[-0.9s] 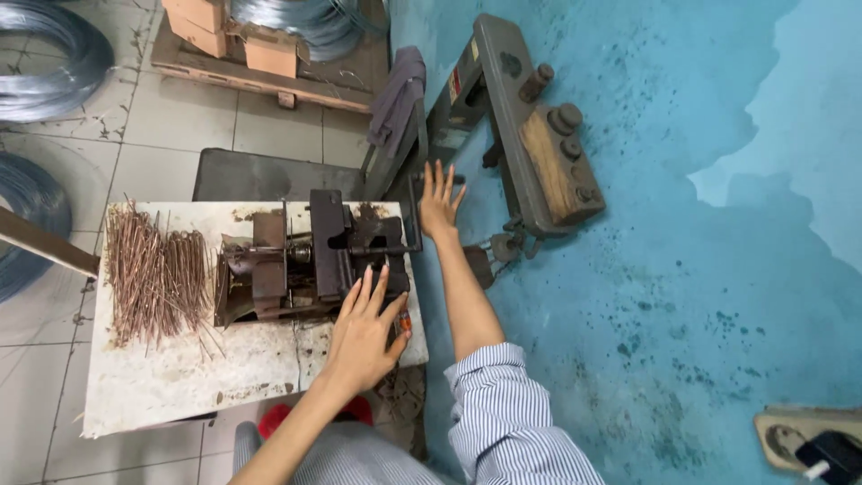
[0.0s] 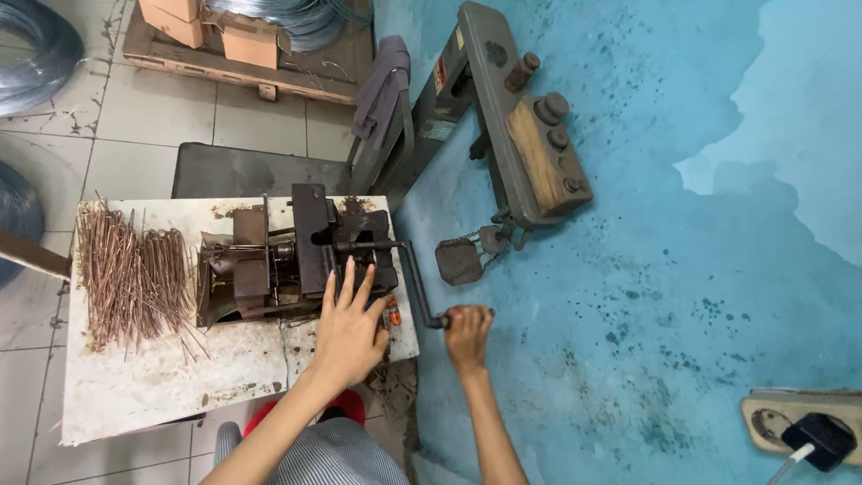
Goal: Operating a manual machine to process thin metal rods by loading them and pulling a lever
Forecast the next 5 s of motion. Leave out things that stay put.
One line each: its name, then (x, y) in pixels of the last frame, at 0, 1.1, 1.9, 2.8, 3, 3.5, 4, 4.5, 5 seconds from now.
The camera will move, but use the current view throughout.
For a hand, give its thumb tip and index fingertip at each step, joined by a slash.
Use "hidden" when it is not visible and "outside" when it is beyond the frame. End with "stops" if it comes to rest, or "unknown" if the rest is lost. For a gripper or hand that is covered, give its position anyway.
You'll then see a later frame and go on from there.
black metal crank handle: (426, 307) (404, 257) (452, 232) (404, 237) (406, 264) (411, 289) (399, 246) stops
hinged clamp lever with black grip: (315, 263) (315, 263) (315, 263) (315, 263) (315, 263) (315, 263) (333, 293) (329, 142) (294, 90)
left hand: (381, 330)/(389, 297) (373, 329)/(387, 294) (387, 333)/(390, 303) (387, 326)/(386, 303) (390, 322)/(386, 298) (375, 312)/(385, 290) (286, 261)/(265, 231) stops
right hand: (449, 311)/(449, 311) (402, 278)/(406, 258) (479, 223)/(481, 224) (404, 226)/(402, 219) (408, 283)/(407, 274) (405, 311)/(410, 289) (323, 339)/(339, 308) (307, 137)/(326, 122) (283, 73)/(298, 56)

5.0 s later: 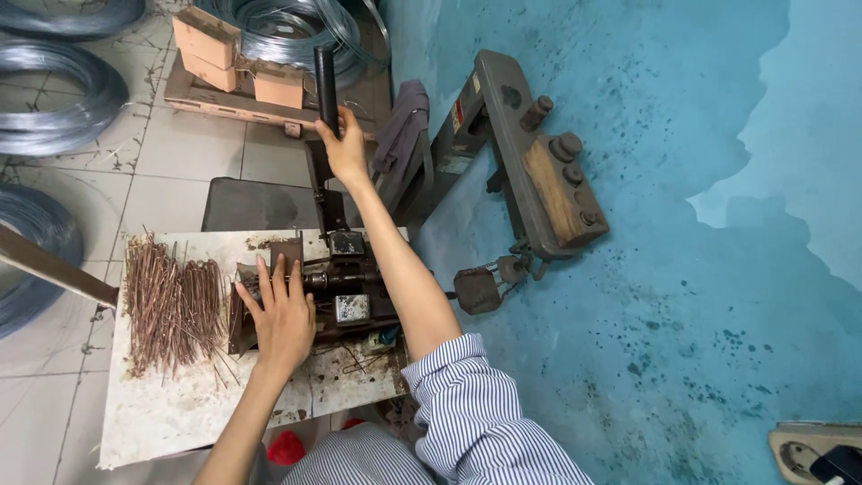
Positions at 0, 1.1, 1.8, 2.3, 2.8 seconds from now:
left hand: (310, 297)/(296, 262) (310, 301)/(296, 261) (312, 298)/(286, 257) (200, 321)/(163, 326) (194, 326)/(188, 335)
right hand: (317, 120)/(331, 104) (440, 260)/(428, 275) (379, 256)/(382, 253) (257, 329)/(252, 323) (228, 379)/(225, 350)

